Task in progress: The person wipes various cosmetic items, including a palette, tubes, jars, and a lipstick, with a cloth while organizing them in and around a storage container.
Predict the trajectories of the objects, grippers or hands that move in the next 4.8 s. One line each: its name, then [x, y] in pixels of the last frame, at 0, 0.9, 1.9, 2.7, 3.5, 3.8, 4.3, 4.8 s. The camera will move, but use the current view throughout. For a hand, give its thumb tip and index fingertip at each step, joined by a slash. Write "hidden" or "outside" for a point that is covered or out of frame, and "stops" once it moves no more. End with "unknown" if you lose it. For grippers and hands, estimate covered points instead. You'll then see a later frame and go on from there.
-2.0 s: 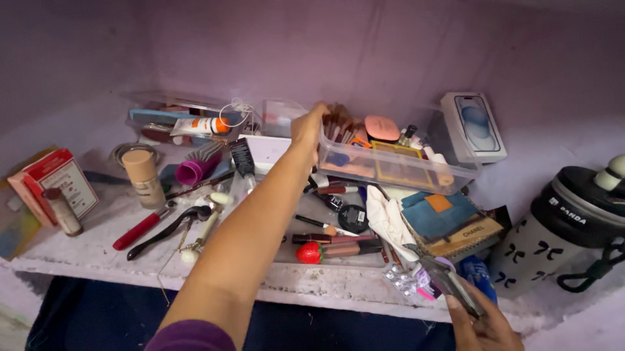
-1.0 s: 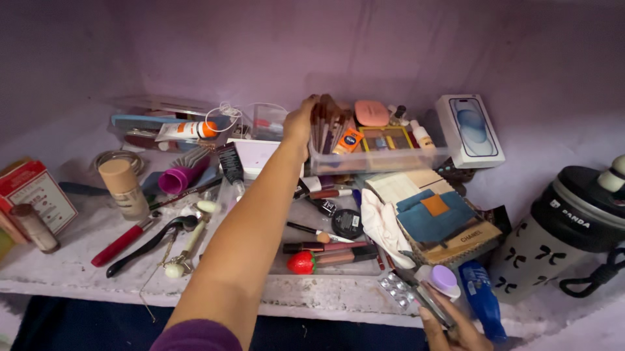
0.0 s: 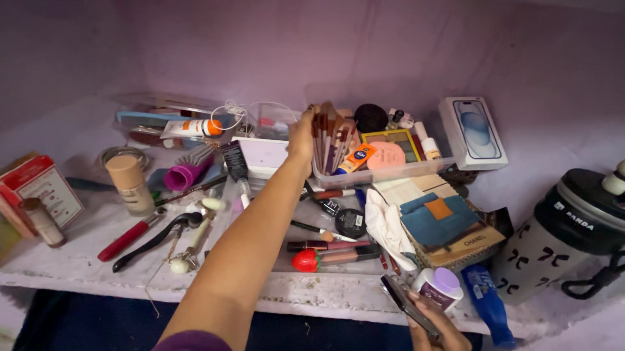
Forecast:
clear plastic storage container: [381, 146] [373, 163] [368, 164] stops
square black powder compact: [410, 306] [408, 312] [388, 301] [244, 291] outside [223, 343] [179, 328] [307, 262]
white wiping cloth: [389, 226] [389, 226] [389, 226] [383, 212] [242, 289] [217, 333] [281, 309] [336, 288]
left hand: [310, 110]/[320, 118] [294, 123]/[298, 130] [297, 222]/[292, 192] [189, 270]/[252, 238] [215, 312]/[256, 273] [193, 308]/[240, 270] [169, 330]/[159, 293] [241, 297]/[221, 270]
right hand: [411, 310]/[417, 302] [409, 317]/[416, 305] [387, 312]/[393, 303] [380, 224]/[391, 204] [241, 308]/[246, 274] [227, 312]/[236, 276] [239, 338]/[239, 306] [338, 270]/[352, 244]

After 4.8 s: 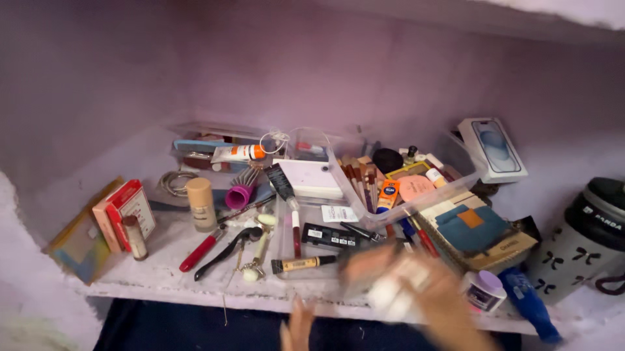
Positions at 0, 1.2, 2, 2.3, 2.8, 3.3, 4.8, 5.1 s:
square black powder compact: [369, 268] [386, 161] stops
white wiping cloth: [395, 292] [407, 175] [404, 164] [399, 173] [384, 219] [369, 267] [382, 281] [401, 247]
EYEPOP eyeshadow palette: [330, 237] [330, 237] [330, 237] [330, 237] [317, 230] [346, 236] [324, 262] [351, 217]
left hand: [318, 299]/[298, 275] [353, 295]/[350, 298] [344, 266]/[345, 250] [312, 249]/[308, 229] [309, 242]/[300, 218] [349, 256]/[314, 211] [284, 235]/[295, 227] [295, 240]/[280, 212]
right hand: [398, 275]/[407, 251] [396, 162]/[408, 155] [403, 137]/[406, 139] [381, 182]/[383, 167] [330, 250]/[326, 224] [357, 253]/[359, 212] [357, 234]/[342, 228] [390, 211]/[388, 208]

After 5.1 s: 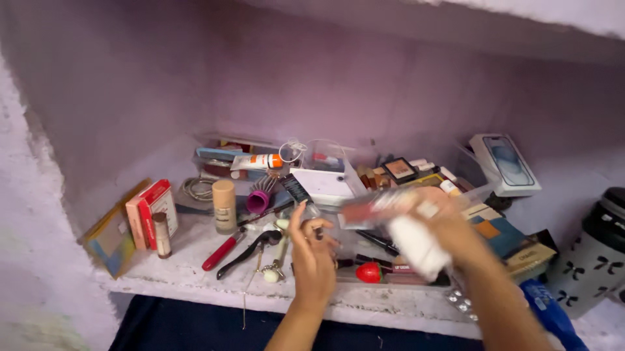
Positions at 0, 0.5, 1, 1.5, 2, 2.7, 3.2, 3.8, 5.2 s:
white wiping cloth: [418, 244] [452, 170] [425, 177] [446, 164] [399, 227] [368, 244] [369, 240] [374, 202] [349, 233]
EYEPOP eyeshadow palette: [376, 208] [417, 146] [393, 158] [401, 167] stops
white primer tube with purple cap: [357, 218] [357, 218] [357, 218] [357, 218] hidden hidden hidden [349, 205] [333, 192]
left hand: [321, 232]/[305, 206] [333, 232]/[310, 204] [336, 232]/[314, 206] [330, 233]/[310, 203] [333, 232]/[312, 202] [334, 230]/[312, 202] [332, 230]/[312, 201] [337, 222]/[311, 192] [323, 226]/[332, 212]
right hand: [408, 208]/[405, 206] [445, 144]/[447, 148] [418, 158]/[431, 158] [428, 136]/[441, 130] [349, 230]/[346, 225] [351, 229]/[353, 210] [351, 239]/[351, 218] [346, 183]/[346, 180] [335, 233]/[332, 219]

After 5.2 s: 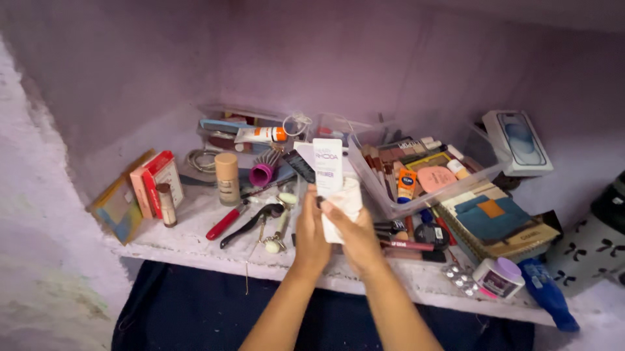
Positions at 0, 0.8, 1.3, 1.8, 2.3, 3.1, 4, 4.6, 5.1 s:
white wiping cloth: [342, 210] [325, 202] [321, 222] [358, 245] [423, 213] [453, 172] [432, 244] [445, 258] [451, 260]
white primer tube with purple cap: [327, 169] [315, 187] [296, 180] [333, 202] [375, 196] [414, 162] stops
left hand: [315, 203]/[325, 188] [314, 204]/[312, 178] [295, 195]/[314, 178] [314, 207]/[330, 214] [353, 220]/[344, 186] [334, 212]/[313, 178] [329, 214]/[312, 179] [328, 213]/[312, 180] [333, 215]/[321, 180]
right hand: [328, 209]/[326, 196] [319, 213]/[338, 180] [303, 223]/[314, 212] [352, 232]/[349, 199] [405, 192]/[401, 191] [454, 145]/[462, 142] [416, 249]/[412, 241] [433, 267]/[426, 246] [439, 269]/[427, 249]

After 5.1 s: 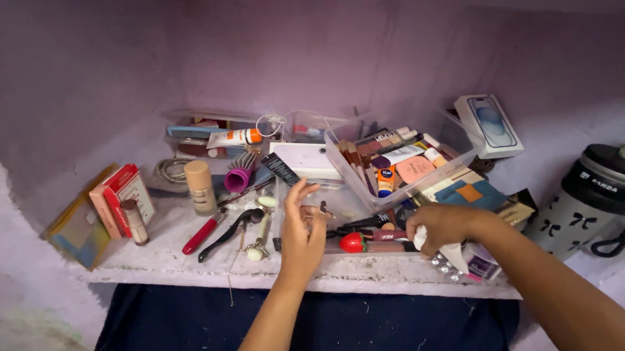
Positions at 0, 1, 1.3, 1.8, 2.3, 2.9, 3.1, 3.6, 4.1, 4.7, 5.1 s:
white wiping cloth: [439, 249] [337, 191] [320, 181] [330, 185] [310, 212] [440, 112] [437, 141] [434, 186] [431, 249] [383, 273] [325, 274]
nude liquid lipstick with black cap: [394, 247] [324, 191] [310, 174] [318, 176] [315, 171] [439, 91] [430, 123] [432, 133] stops
round black blush compact: [411, 219] [411, 219] [411, 219] [411, 219] [411, 219] [411, 219] [411, 219] [411, 219] [405, 218] [353, 228] [322, 240]
left hand: [319, 214]/[304, 179] [328, 213]/[333, 188] [341, 222]/[333, 192] [315, 212]/[309, 180] [290, 229]/[288, 172] [368, 242]/[365, 198] [365, 243]/[363, 200] [374, 244]/[371, 201] [367, 242]/[365, 201] [303, 220]/[324, 197] [300, 247]/[325, 224]
right hand: [428, 258]/[415, 240] [316, 195]/[334, 164] [297, 188]/[330, 155] [321, 190]/[333, 161] [304, 208]/[336, 174] [439, 87]/[445, 90] [434, 129]/[443, 117] [435, 113]/[446, 108] [412, 237]/[395, 206] [368, 231]/[358, 224] [315, 253]/[308, 232]

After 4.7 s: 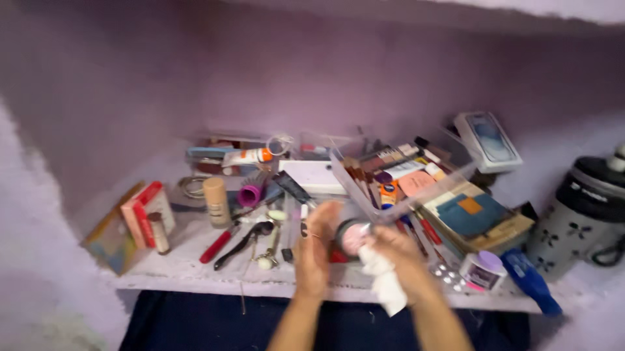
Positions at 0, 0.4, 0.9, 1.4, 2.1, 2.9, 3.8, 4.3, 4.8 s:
white wiping cloth: [384, 280] [326, 277] [333, 295] [348, 303] [447, 148] [438, 152] [429, 168] [450, 143] [450, 152]
round black blush compact: [354, 237] [324, 247] [328, 250] [314, 260] [425, 132] [402, 139] [405, 148] [428, 119] [431, 124]
left hand: [307, 229]/[327, 208] [304, 254]/[329, 233] [324, 266]/[324, 230] [304, 251]/[305, 244] [355, 265]/[341, 223] [353, 257]/[337, 222] [379, 171]/[382, 162] [389, 158]/[387, 151] [402, 159]/[400, 152]
right hand: [368, 240]/[360, 234] [317, 259]/[310, 239] [338, 269]/[335, 233] [340, 277]/[335, 260] [436, 127]/[442, 131] [438, 121]/[439, 119] [408, 163]/[401, 146] [424, 131]/[429, 114] [427, 135]/[434, 121]

